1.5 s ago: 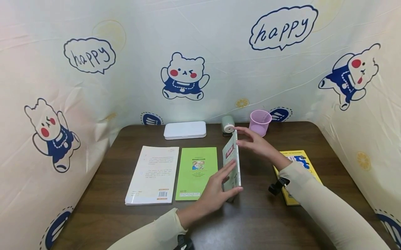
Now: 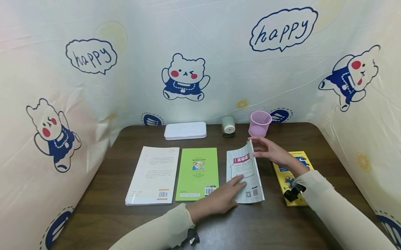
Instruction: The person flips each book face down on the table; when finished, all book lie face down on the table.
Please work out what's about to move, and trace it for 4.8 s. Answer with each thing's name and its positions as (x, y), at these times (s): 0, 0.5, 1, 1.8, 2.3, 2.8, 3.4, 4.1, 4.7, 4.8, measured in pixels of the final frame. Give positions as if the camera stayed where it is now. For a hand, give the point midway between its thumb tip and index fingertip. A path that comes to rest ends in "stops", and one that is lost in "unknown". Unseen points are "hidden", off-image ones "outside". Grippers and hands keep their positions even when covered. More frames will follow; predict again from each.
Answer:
right hand: (245, 146) (248, 149) (251, 153) (249, 154) (249, 155) (250, 155) (257, 156) (270, 155) (283, 155) (285, 155)

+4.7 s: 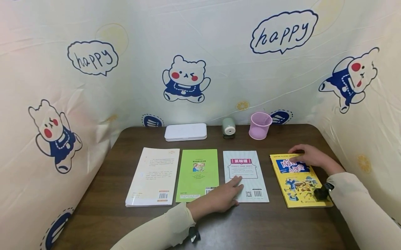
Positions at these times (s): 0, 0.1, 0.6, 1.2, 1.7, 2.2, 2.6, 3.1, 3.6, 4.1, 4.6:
yellow book: (300, 180) (300, 180) (300, 180) (300, 180) (300, 180) (300, 180) (300, 180) (299, 179) (298, 177) (297, 172) (293, 168)
left hand: (235, 195) (235, 195) (238, 195) (267, 198) (284, 199) (287, 197) (286, 196) (286, 195) (286, 191) (287, 180) (289, 174)
right hand: (284, 156) (286, 157) (290, 156) (290, 157) (290, 157) (290, 157) (290, 157) (289, 157) (289, 156) (288, 153) (283, 148)

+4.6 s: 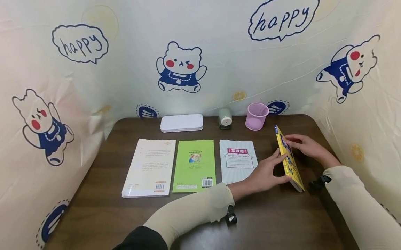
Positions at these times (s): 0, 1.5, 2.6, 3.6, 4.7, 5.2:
yellow book: (289, 159) (276, 153) (279, 156) (288, 162) (290, 165) (288, 166)
left hand: (285, 165) (285, 163) (282, 171) (278, 191) (274, 194) unknown
right hand: (279, 140) (274, 123) (276, 124) (285, 129) (290, 140) (288, 143)

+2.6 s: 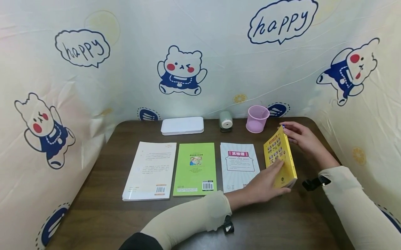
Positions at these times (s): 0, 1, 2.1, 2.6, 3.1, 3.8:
yellow book: (280, 159) (289, 165) (291, 167) (289, 168) stops
left hand: (283, 173) (279, 194) (275, 197) unknown
right hand: (276, 126) (285, 131) (291, 143) (289, 146) stops

